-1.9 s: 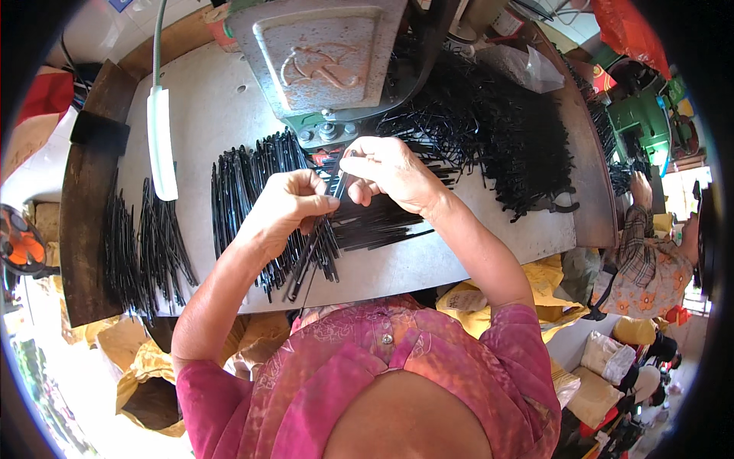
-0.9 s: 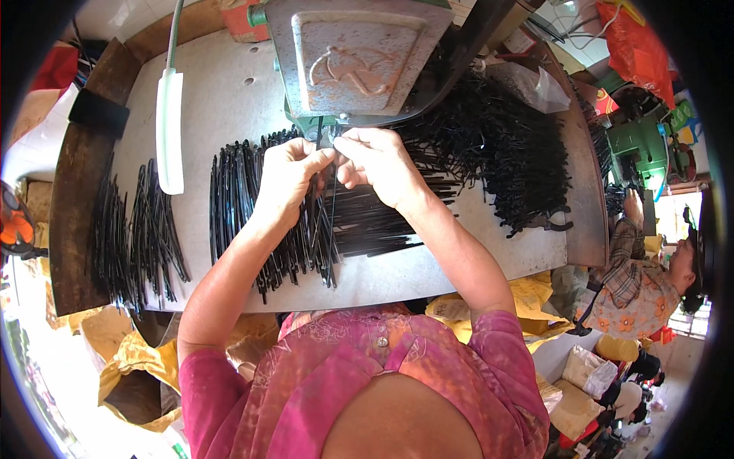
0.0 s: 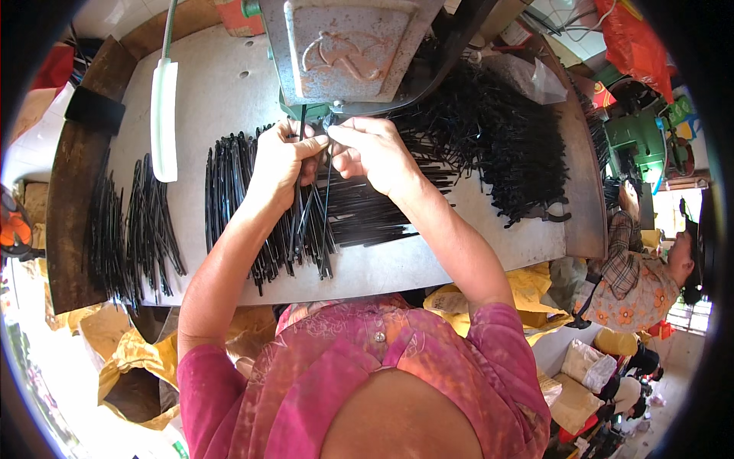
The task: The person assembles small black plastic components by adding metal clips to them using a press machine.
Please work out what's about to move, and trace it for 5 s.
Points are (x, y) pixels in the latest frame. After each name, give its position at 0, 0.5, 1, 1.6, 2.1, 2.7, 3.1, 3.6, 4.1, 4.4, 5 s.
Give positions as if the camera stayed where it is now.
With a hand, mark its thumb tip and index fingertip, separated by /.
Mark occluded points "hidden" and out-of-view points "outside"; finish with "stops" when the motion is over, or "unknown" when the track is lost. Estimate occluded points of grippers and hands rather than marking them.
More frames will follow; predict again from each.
black folding rib assembly: (302, 189) (287, 195) hidden hidden hidden hidden hidden hidden hidden hidden hidden
short black strut: hidden hidden hidden hidden hidden hidden hidden (288, 157) (310, 167) (319, 162) (306, 130)
small metal wire clip: hidden hidden hidden hidden hidden hidden hidden (459, 175) (356, 141) (342, 138) (340, 123)
left hand: (325, 136)/(311, 137) (315, 138)/(300, 139) (148, 160)/(158, 161) (343, 429)/(413, 437) (125, 205)/(113, 198) (377, 169)/(381, 162) (360, 179)/(357, 172) (290, 160)/(299, 154) (323, 164)/(319, 177) (328, 162)/(324, 175) (304, 137)/(306, 126)
right hand: (336, 128)/(333, 139) (440, 170)/(431, 213) (658, 272)/(588, 395) (667, 286)/(597, 390) (593, 197)/(577, 209) (446, 166)/(448, 169) (454, 162)/(452, 163) (470, 176)/(474, 177) (364, 146)/(363, 150) (348, 141)/(340, 144) (349, 130)/(341, 136)

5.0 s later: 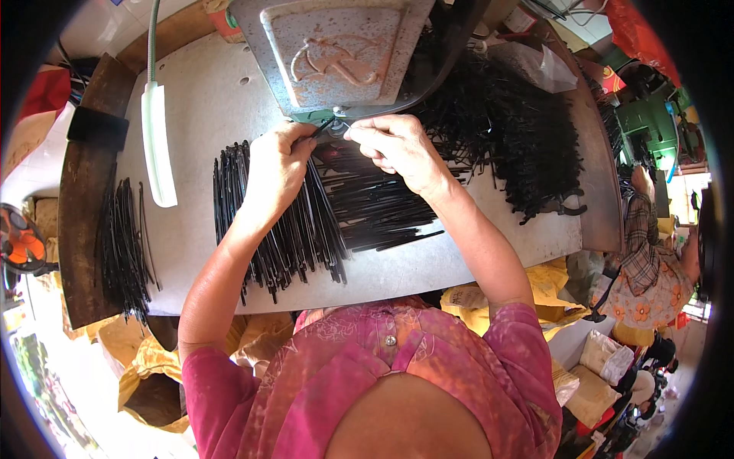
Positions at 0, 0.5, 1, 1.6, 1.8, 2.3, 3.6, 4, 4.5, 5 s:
short black strut: (312, 134) (313, 135) (321, 130) (388, 134) (393, 131) (375, 121) (370, 118) hidden hidden hidden
long black rib: hidden hidden hidden (218, 208) (214, 202) (283, 169) (285, 162) (342, 199) (366, 117) (340, 118)
left hand: (310, 142)/(312, 130) (312, 142)/(314, 130) (315, 147)/(316, 134) (216, 190)/(208, 193) (210, 179)/(209, 178) (312, 150)/(310, 127) (304, 156)/(306, 137) (342, 198)/(345, 216) (342, 173)/(340, 164) (302, 116)/(311, 126)
right hand: (356, 132)/(349, 139) (354, 133)/(348, 139) (351, 133)/(347, 140) (391, 125)/(381, 133) (398, 126)/(388, 126) (380, 120)/(372, 118) (384, 117)/(378, 116) (345, 170)/(343, 176) (390, 109)/(377, 110) (389, 103)/(372, 106)

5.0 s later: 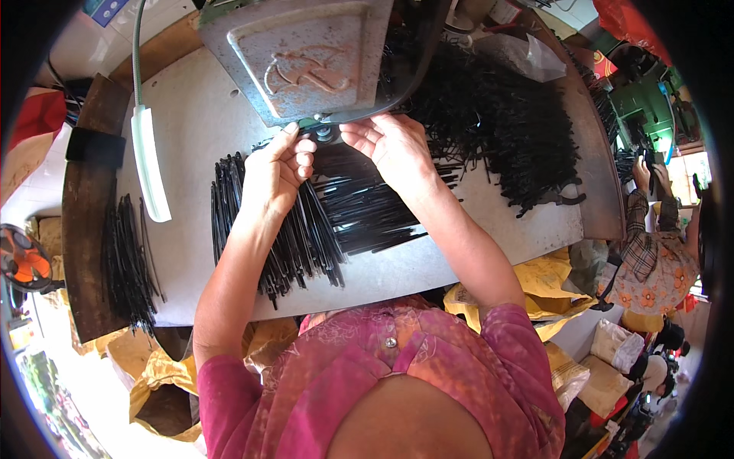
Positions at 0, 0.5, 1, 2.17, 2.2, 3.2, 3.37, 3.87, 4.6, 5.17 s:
long black rib: (327, 124) (325, 123) (334, 129) (296, 207) (296, 207) (291, 205) (283, 210) (296, 202) (300, 201) (305, 201)
thin black rod: hidden hidden hidden (407, 197) (406, 197) (400, 196) (397, 193) (368, 206) (358, 211) (359, 210)
left hand: (290, 125)/(300, 134) (286, 125)/(298, 135) (278, 133)/(292, 140) (314, 151)/(314, 158) (314, 152)/(313, 158) (313, 155)/(309, 163) (315, 163)/(308, 171) (315, 149)/(312, 155) stops
right hand: (374, 104)/(358, 109) (370, 106)/(355, 109) (396, 131)/(385, 134) (340, 135)/(342, 150) (339, 134)/(340, 149) (343, 139)/(340, 151) (346, 143)/(342, 154) (333, 140)/(330, 149) (332, 140)/(327, 149) (339, 138)/(334, 150)

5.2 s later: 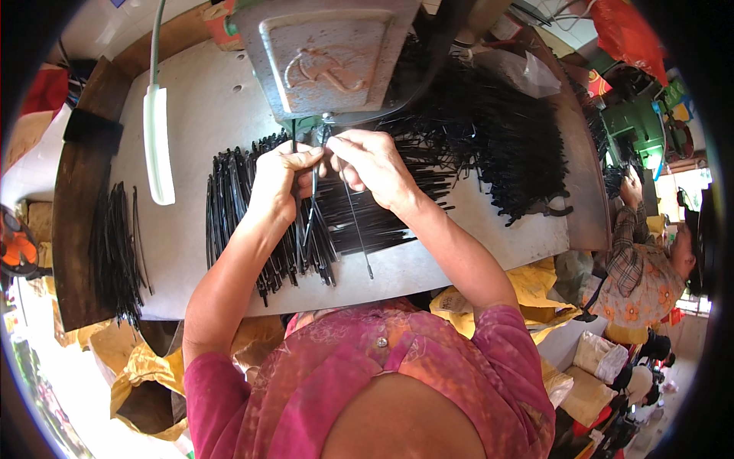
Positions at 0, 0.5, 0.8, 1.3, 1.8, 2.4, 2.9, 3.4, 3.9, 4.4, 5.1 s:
long black rib: (300, 201) (184, 222) (139, 239) stops
short black strut: hidden hidden hidden hidden (321, 188) (305, 160) (296, 140) (306, 136) (306, 134) (348, 164) (367, 129)
small metal wire clip: hidden hidden hidden (412, 141) (370, 132) (333, 161) (335, 133) (332, 134) (333, 131) hidden hidden
left hand: (318, 148)/(314, 153) (218, 192)/(208, 191) (259, 202)/(254, 190) (335, 179)/(339, 171) (303, 193)/(299, 190) (281, 137)/(276, 139) (302, 146)/(302, 148) (306, 139)/(308, 132) (307, 140)/(308, 131) (341, 194)/(338, 180) (242, 177)/(232, 181)
right hand: (338, 140)/(331, 153) (408, 144)/(405, 134) (391, 136)/(392, 125) (422, 147)/(423, 146) (375, 142)/(371, 147) (337, 175)/(333, 180) (343, 142)/(341, 150) (340, 140)/(339, 148) (339, 138)/(342, 145) (336, 141)/(337, 153) (368, 128)/(360, 129)

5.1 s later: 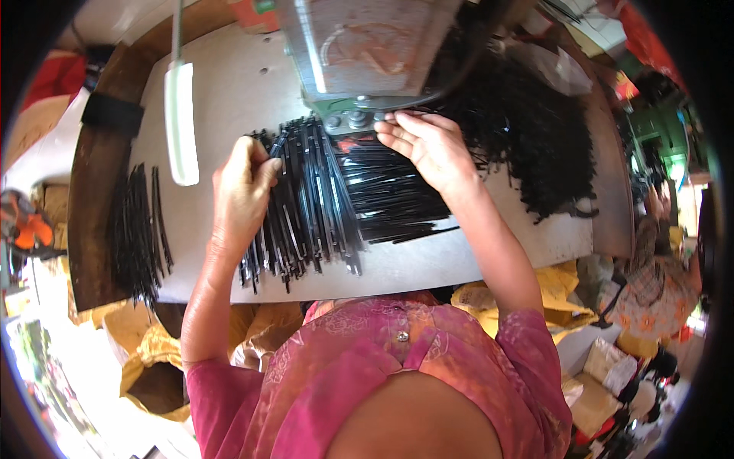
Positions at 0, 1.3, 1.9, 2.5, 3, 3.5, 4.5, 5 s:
short black strut: (404, 116) (389, 111) hidden hidden hidden hidden hidden hidden
long black rib: (262, 178) (285, 169) (369, 197) (409, 133) (361, 112) (358, 108) (359, 114) (354, 108)
left hand: (272, 158)/(261, 161) (329, 137)/(336, 120) (378, 188)/(383, 202) (392, 190)/(385, 153) (345, 121)/(354, 134) (333, 108)/(342, 117) (315, 110)/(322, 111) (328, 113)/(334, 115)
right hand: (405, 115)/(396, 116) (397, 108)/(391, 105) (372, 162)/(377, 172) (421, 118)/(409, 124) (418, 102)/(402, 102) (412, 99)/(395, 100) (531, 159)/(530, 152) (533, 160)/(532, 153)

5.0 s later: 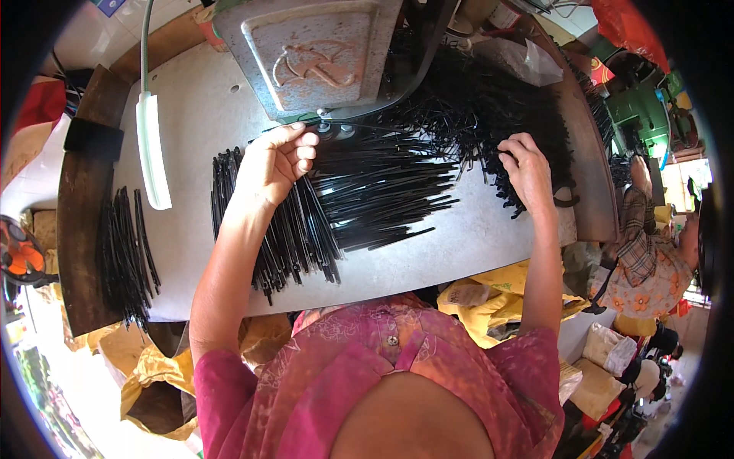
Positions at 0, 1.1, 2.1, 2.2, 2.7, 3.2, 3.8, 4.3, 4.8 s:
long black rib: (321, 119) (333, 119) (330, 128) (328, 134) (324, 161) (325, 155) (331, 121) (330, 119) (316, 127)
left hand: (296, 126)/(302, 128) (299, 123)/(308, 126) (300, 135)/(302, 139) (301, 143)/(304, 146) (318, 168)/(320, 164) (316, 165)/(317, 166) (289, 128)/(300, 131) (288, 127)/(299, 130) (283, 131)/(291, 133)
right hand: (506, 154)/(505, 147) (392, 111)/(383, 117) (383, 124)/(376, 130) (385, 129)/(376, 133) (377, 161)/(366, 151) (385, 142)/(373, 148) (382, 108)/(365, 111) (380, 107)/(361, 107) (375, 116)/(360, 120)

